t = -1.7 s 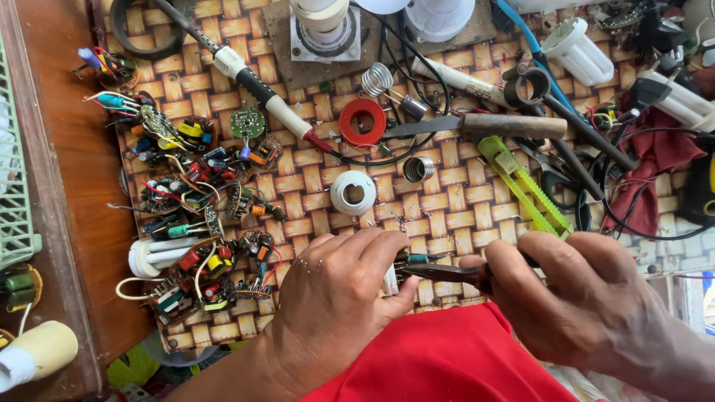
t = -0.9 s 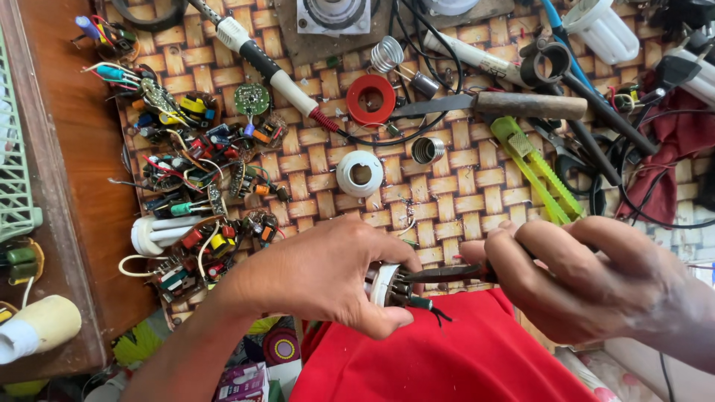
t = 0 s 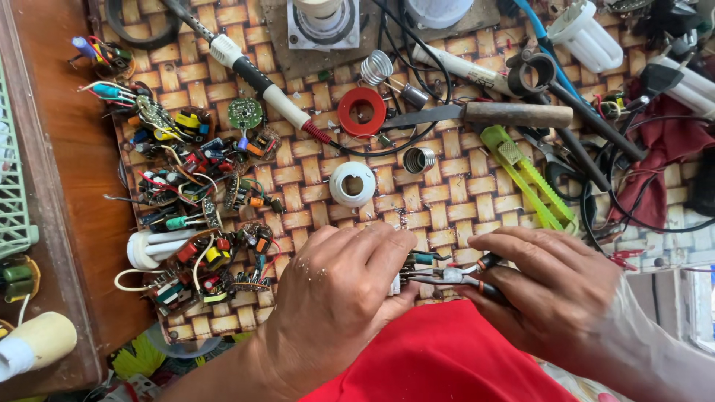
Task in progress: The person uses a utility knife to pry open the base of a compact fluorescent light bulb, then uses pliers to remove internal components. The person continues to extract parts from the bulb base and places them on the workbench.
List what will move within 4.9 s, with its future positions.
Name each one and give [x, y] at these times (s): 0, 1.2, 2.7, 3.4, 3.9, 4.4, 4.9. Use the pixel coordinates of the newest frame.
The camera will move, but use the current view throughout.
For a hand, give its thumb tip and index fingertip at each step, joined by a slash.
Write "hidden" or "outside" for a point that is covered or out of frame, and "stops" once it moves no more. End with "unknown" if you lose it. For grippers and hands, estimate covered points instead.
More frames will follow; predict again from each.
white compact fluorescent bulb with exposed circuit board: [397, 279] [407, 263] [404, 262] [403, 260] [400, 261] [397, 264] [394, 265]
left hand: [413, 285]/[410, 245] [409, 270]/[412, 229] [405, 269]/[405, 229] [405, 263]/[408, 228] [405, 264]/[405, 224] [406, 264]/[401, 230] [403, 268]/[403, 239]
right hand: [461, 292]/[486, 281] [461, 307]/[469, 301] [456, 296]/[466, 291] [455, 296]/[468, 296] [452, 296]/[457, 300] [450, 293]/[471, 297] [451, 284]/[479, 284]

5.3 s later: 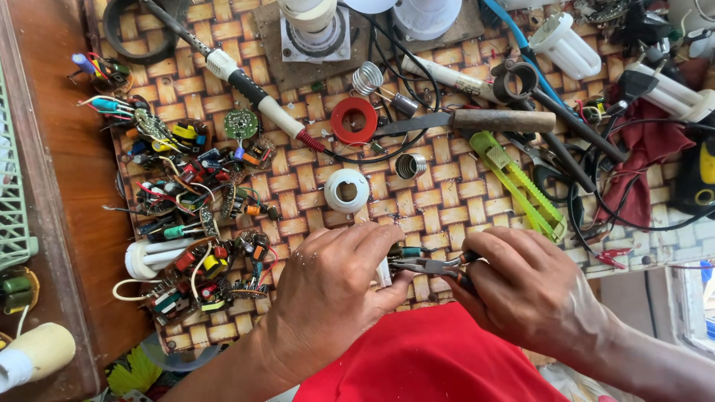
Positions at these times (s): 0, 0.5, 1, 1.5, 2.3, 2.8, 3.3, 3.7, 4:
white compact fluorescent bulb with exposed circuit board: [385, 268] [384, 263] [368, 262] [376, 270] [374, 279] [370, 261] [381, 259] [388, 266] [405, 270]
needle-nose pliers with dark handles: [452, 269] [466, 263] [491, 187] [480, 185] [469, 181] stops
left hand: [402, 274]/[399, 240] [416, 272]/[406, 232] [412, 301]/[399, 239] [401, 311]/[393, 244] [368, 269]/[398, 230] [367, 246]/[406, 231] [426, 280]/[398, 220] [431, 267]/[386, 219] [418, 266]/[398, 224]
right hand: [448, 278]/[480, 278] [462, 273]/[487, 258] [477, 196]/[502, 201] [469, 199]/[487, 192] [464, 198]/[474, 185] [465, 192]/[474, 179] [436, 225]/[426, 217] [436, 216]/[426, 211] [438, 217]/[431, 210]

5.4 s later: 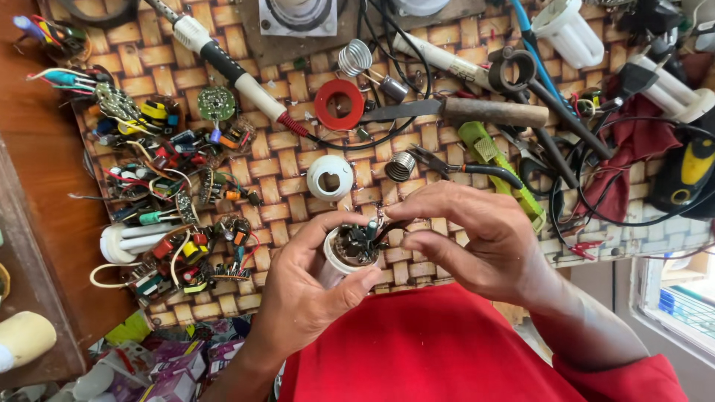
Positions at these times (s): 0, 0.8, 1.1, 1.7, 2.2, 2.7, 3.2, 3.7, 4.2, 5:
white compact fluorescent bulb with exposed circuit board: [349, 252] [363, 266] [363, 266] [363, 274] [362, 271] [360, 268] [363, 263] [363, 264] [365, 260] [358, 246]
left hand: [377, 274]/[367, 224] [367, 266]/[396, 231] [365, 264]/[406, 234] [360, 262]/[403, 251] [359, 258]/[408, 243] [360, 254]/[401, 237] [373, 289]/[382, 236] [358, 279]/[389, 238] [368, 288]/[391, 240] [394, 267]/[372, 212]
right hand: [408, 242]/[396, 214] [421, 221]/[404, 210] [423, 225]/[406, 212] [423, 234]/[404, 219] [427, 234]/[402, 211] [423, 230]/[405, 205] [421, 240]/[416, 222] [427, 227]/[424, 216] [430, 233]/[423, 221] [404, 237]/[399, 229]

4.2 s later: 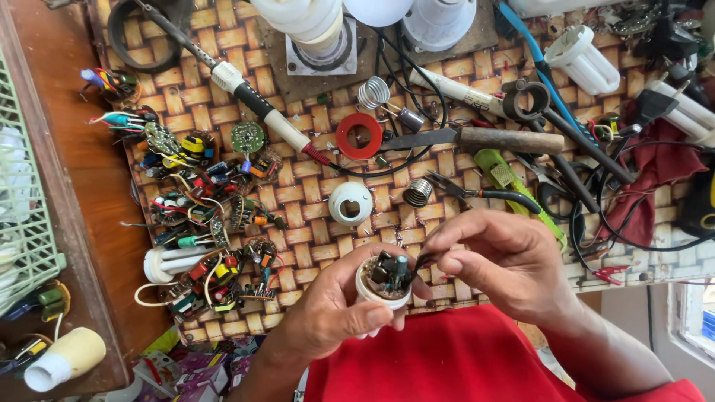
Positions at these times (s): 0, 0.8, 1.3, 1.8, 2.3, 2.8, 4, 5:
white compact fluorescent bulb with exposed circuit board: [382, 286] [376, 270] [381, 269] [381, 273] [382, 275] [382, 278] [374, 252] [382, 266]
needle-nose pliers with dark handles: [475, 194] [475, 194] [475, 194] [475, 194] [475, 194] [475, 194] [475, 194] [507, 241]
left hand: [385, 314]/[408, 265] [411, 293]/[389, 238] [379, 294]/[388, 227] [406, 295]/[393, 236] [402, 300]/[395, 239] [414, 304]/[391, 239] [410, 276]/[389, 218] [422, 265]/[394, 233]
right hand: [445, 260]/[438, 248] [420, 261]/[415, 253] [418, 258]/[418, 251] [418, 256]/[418, 253] [417, 260]/[420, 258] [416, 259]/[418, 256] [466, 213]/[491, 185] [489, 249]/[519, 219]

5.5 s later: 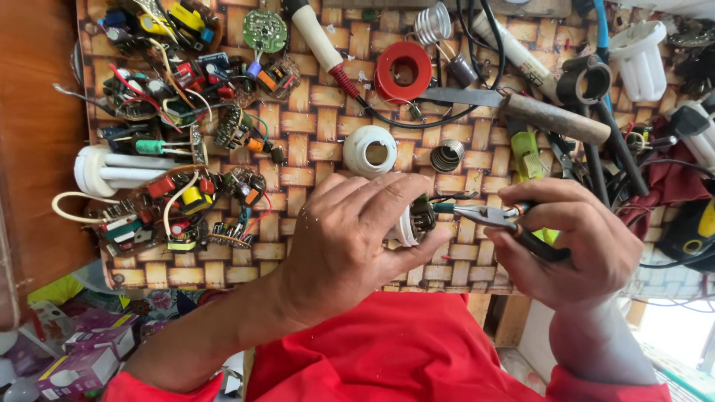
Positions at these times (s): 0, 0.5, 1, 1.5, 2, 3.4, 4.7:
white compact fluorescent bulb with exposed circuit board: [408, 222] [413, 220] [420, 215] [426, 221] [425, 220] [421, 232] [420, 235]
needle-nose pliers with dark handles: [509, 219] [534, 210] [526, 207] [522, 209] [517, 206] [512, 218] [529, 225]
left hand: [448, 221]/[430, 183] [445, 221]/[431, 180] [443, 219]/[439, 176] [460, 225]/[445, 184] [463, 228]/[442, 180] [458, 252]/[449, 201] [464, 272]/[451, 207]
right hand: [491, 227]/[526, 224] [515, 216]/[543, 223] [513, 216]/[537, 216] [511, 219]/[536, 212] [507, 218]/[529, 214] [501, 233]/[508, 222] [522, 243]/[522, 229]

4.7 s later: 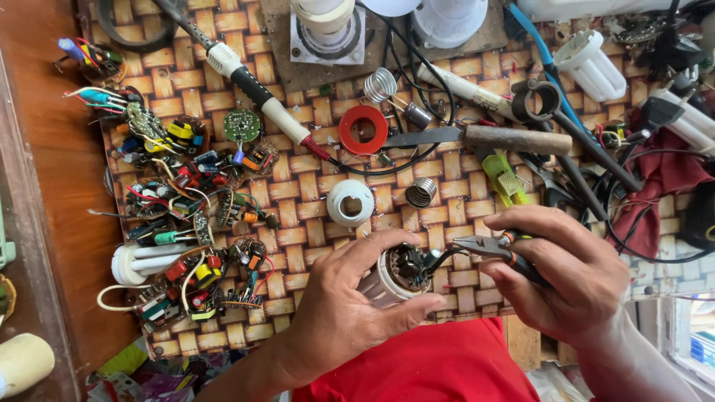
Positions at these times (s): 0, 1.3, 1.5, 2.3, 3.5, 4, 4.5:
white compact fluorescent bulb with exposed circuit board: [395, 277] [389, 284] [390, 285] [387, 286] [398, 239] [391, 221] [377, 217]
needle-nose pliers with dark handles: [505, 247] [461, 278] [459, 281] [466, 282] [472, 215] [464, 197] [470, 197]
left hand: [441, 306]/[419, 245] [424, 281]/[396, 245] [422, 282]/[398, 246] [412, 281]/[389, 249] [430, 244]/[405, 197] [426, 224]/[399, 184] [416, 212]/[382, 171]
right hand: [494, 268]/[498, 252] [456, 295]/[482, 275] [453, 299]/[480, 282] [458, 299]/[483, 289] [462, 231]/[477, 218] [458, 216]/[481, 203] [460, 210]/[483, 200]

